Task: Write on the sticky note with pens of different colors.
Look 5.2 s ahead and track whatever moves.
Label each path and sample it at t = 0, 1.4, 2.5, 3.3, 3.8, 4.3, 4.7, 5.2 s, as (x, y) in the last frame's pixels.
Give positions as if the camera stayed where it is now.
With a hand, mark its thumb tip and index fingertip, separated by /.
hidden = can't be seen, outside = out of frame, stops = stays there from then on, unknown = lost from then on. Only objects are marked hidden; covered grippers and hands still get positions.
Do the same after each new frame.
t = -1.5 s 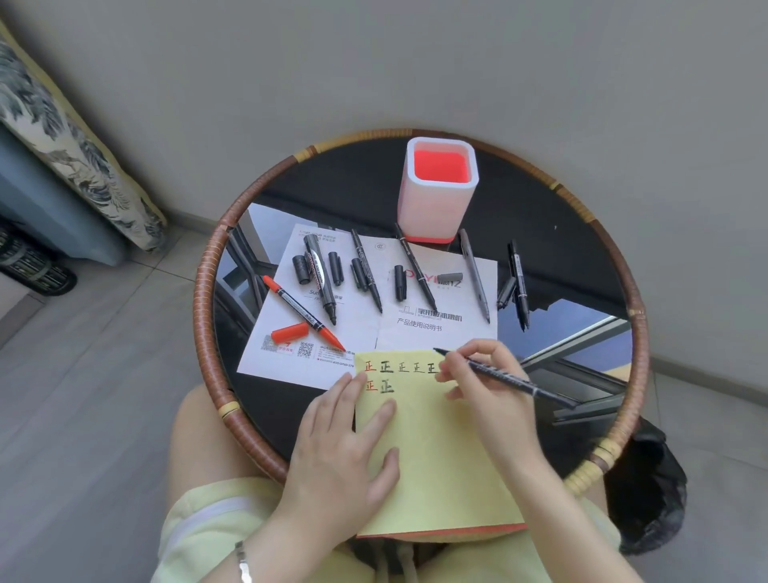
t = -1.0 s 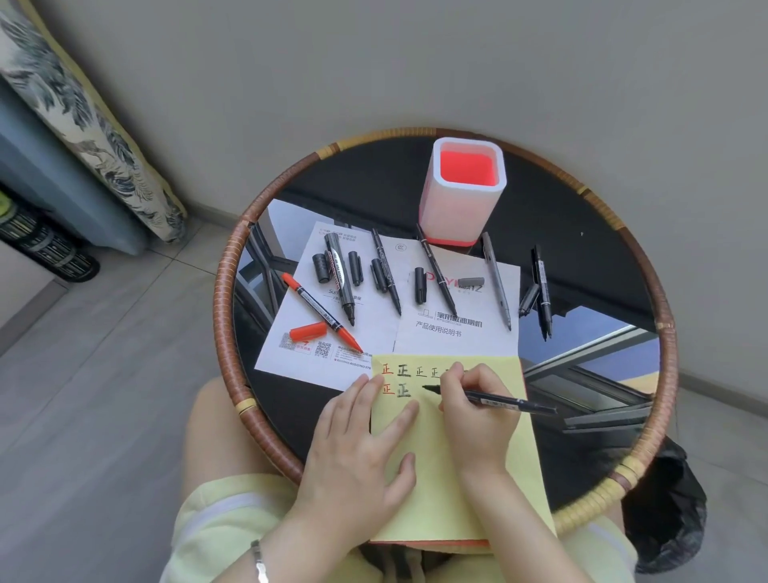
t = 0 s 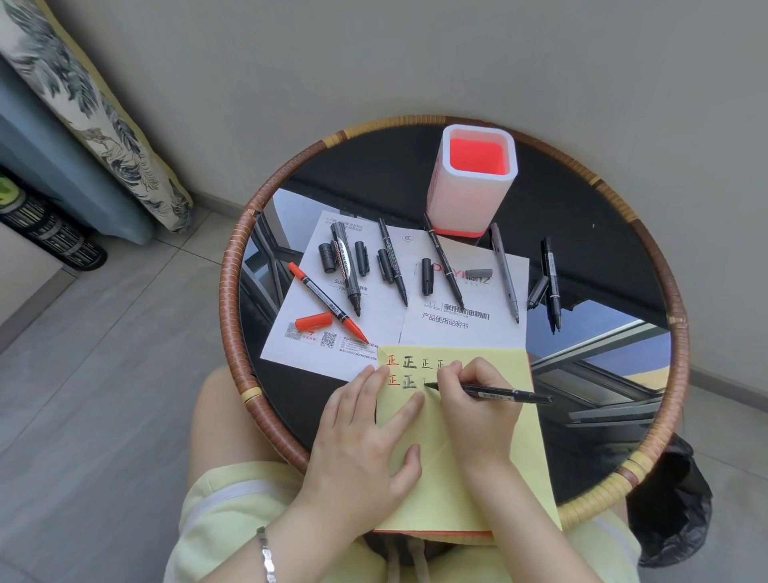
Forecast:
slim black marker pen: (488, 392) (506, 392) (369, 269) stops
slim black marker pen: (394, 262) (394, 262) (394, 262) (388, 265) (451, 219) (535, 387) (508, 394) (507, 396)
right hand: (447, 364)/(459, 397) (470, 349)/(468, 381) (403, 255)/(404, 257) (403, 281)/(403, 281) (429, 245)/(421, 255) (483, 343)/(480, 371) (467, 356)/(466, 393) (467, 356)/(463, 394)

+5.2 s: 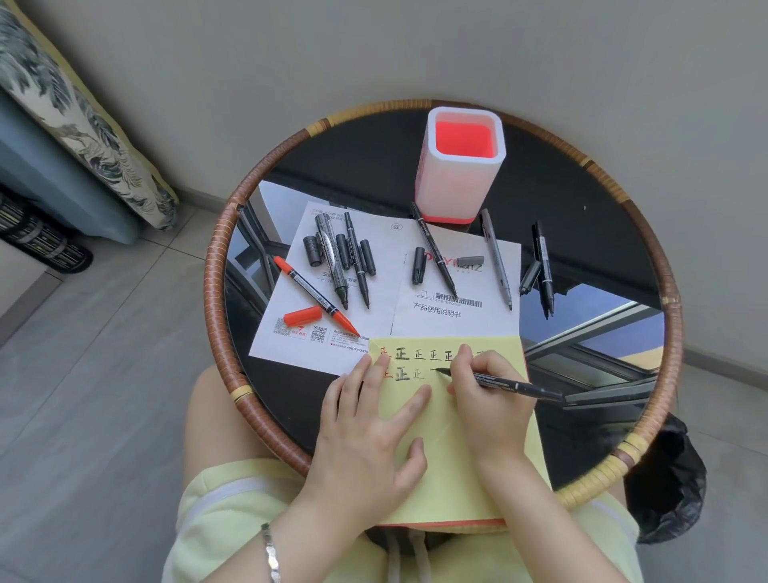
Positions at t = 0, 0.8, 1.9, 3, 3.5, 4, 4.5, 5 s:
slim black marker pen: (500, 383) (500, 385) (524, 268) (379, 258) stops
black marker pen with white lettering: (434, 251) (434, 251) (434, 251) (448, 221) (576, 361) (523, 378) (517, 388) (519, 387)
left hand: (415, 443)/(423, 394) (416, 444)/(423, 394) (415, 444)/(422, 395) (415, 445)/(421, 398) (437, 435)/(420, 407) (442, 443)/(443, 401) stops
right hand: (459, 345)/(456, 383) (455, 349)/(459, 389) (474, 265)/(462, 276) (453, 252)/(443, 246) (516, 343)/(527, 344) (476, 344)/(491, 369) (472, 354)/(488, 385) (479, 355)/(494, 386)

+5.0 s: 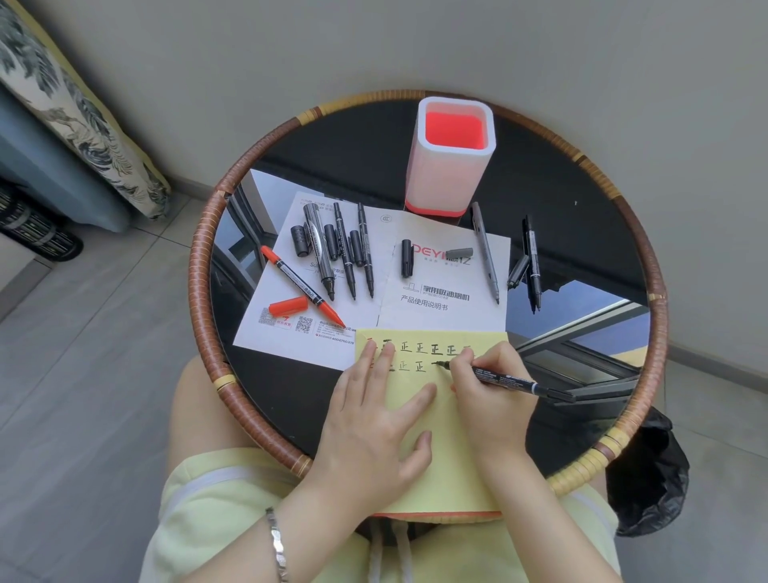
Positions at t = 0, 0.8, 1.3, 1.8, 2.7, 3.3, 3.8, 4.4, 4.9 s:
black marker pen with white lettering: (503, 380) (502, 381) (501, 382) (549, 355) (439, 263) stops
gray pen: (486, 252) (486, 252) (486, 252) (486, 252) (486, 252) (493, 238) (632, 357) (568, 385) (543, 397)
right hand: (464, 348)/(478, 379) (461, 355)/(477, 382) (457, 358)/(477, 385) (491, 320)/(495, 334) (484, 245)/(487, 235) (490, 253)/(497, 257) (521, 328)/(541, 339) (473, 334)/(491, 363) (481, 355)/(495, 387)

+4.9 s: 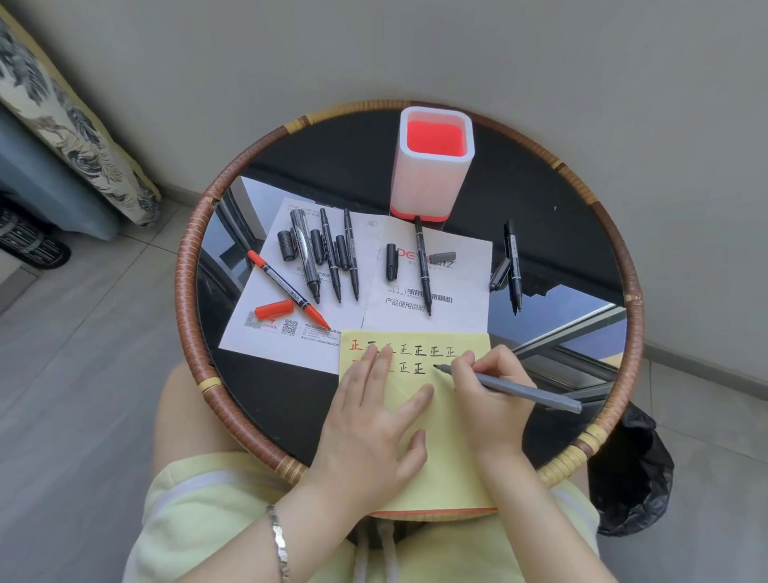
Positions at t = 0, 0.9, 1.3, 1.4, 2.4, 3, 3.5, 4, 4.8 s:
gray pen: (509, 387) (510, 386) (511, 386) (508, 385) (547, 371) (485, 266) stops
glossy black marker pen: (512, 266) (512, 266) (512, 266) (512, 266) (512, 266) (512, 266) (512, 266) (586, 240) (528, 374)
right hand: (463, 355)/(475, 385) (461, 357)/(478, 388) (462, 356)/(478, 387) (460, 355)/(476, 387) (489, 330)/(491, 350) (453, 258)/(475, 284) (526, 268)/(539, 258) (545, 268)/(549, 256) (480, 338)/(482, 378)

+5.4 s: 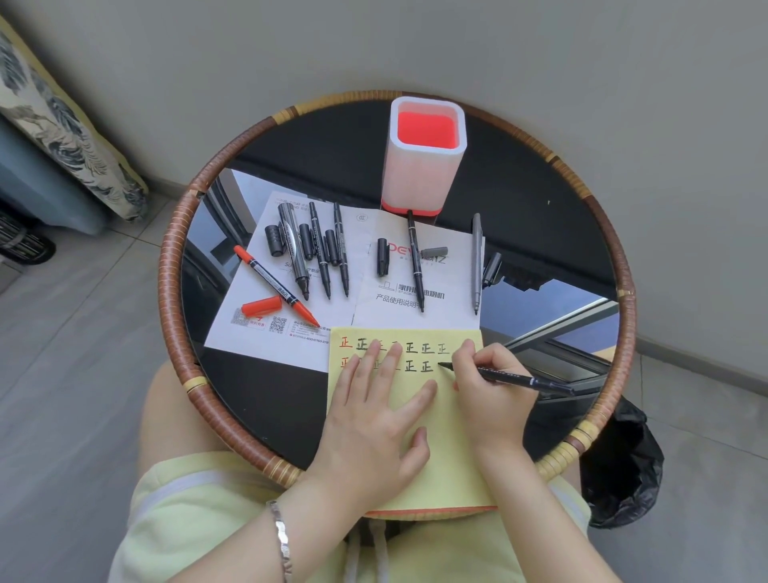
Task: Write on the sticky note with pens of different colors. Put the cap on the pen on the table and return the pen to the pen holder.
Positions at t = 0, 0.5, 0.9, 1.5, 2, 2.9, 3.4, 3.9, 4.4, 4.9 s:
glossy black marker pen: (505, 377) (509, 378) (511, 378) (511, 377) (517, 380) (521, 281) (596, 310) (670, 319) (593, 310) (595, 315)
black pen cap: (492, 268) (492, 268) (492, 268) (492, 268) (492, 268) (495, 268) (507, 283) (440, 286) (451, 309) (497, 324)
left hand: (417, 431)/(426, 391) (417, 432)/(425, 392) (418, 431)/(426, 392) (417, 431)/(425, 391) (418, 431)/(426, 392) (418, 431)/(411, 416) (454, 289)/(449, 251) (450, 292)/(470, 291) (469, 317)/(497, 302) (527, 329)/(515, 337)
right hand: (464, 342)/(461, 376) (467, 345)/(464, 377) (468, 348)/(470, 380) (466, 351)/(472, 382) (476, 353)/(483, 384) (479, 279)/(504, 267) (466, 320)/(538, 279) (639, 237)/(550, 272) (580, 255)/(523, 302) (549, 266)/(542, 324)

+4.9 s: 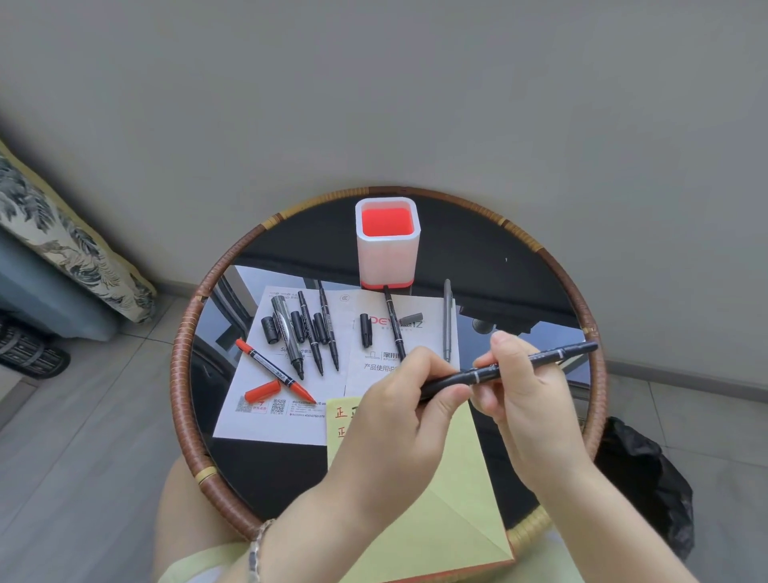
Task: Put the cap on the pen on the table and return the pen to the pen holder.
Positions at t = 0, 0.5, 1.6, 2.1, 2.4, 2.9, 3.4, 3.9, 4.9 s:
gray pen: (448, 320) (448, 320) (448, 320) (448, 320) (452, 317) (531, 251) (545, 194) (506, 215) (470, 194)
glossy black marker pen: (510, 368) (501, 326) (414, 189) (373, 213) stops
black pen cap: (446, 383) (433, 321) hidden hidden hidden hidden hidden hidden hidden
gray pen cap: (410, 320) (410, 320) (410, 320) (410, 320) (411, 319) (437, 281) (408, 258) (403, 269) (419, 214)
left hand: (470, 384)/(464, 392) (455, 315)/(458, 321) (352, 278)/(366, 271) (383, 297)/(390, 289) (406, 304)/(406, 288) (443, 273)/(444, 277) (425, 252)/(438, 244) (428, 267)/(435, 248) (351, 307)/(354, 283)
right hand: (486, 328)/(482, 379) (512, 292)/(451, 319) (405, 173)/(408, 173) (441, 286)/(455, 281) (446, 313)/(452, 317) (525, 240)/(516, 249) (535, 190)/(529, 196) (504, 214)/(496, 217) (474, 190)/(468, 186)

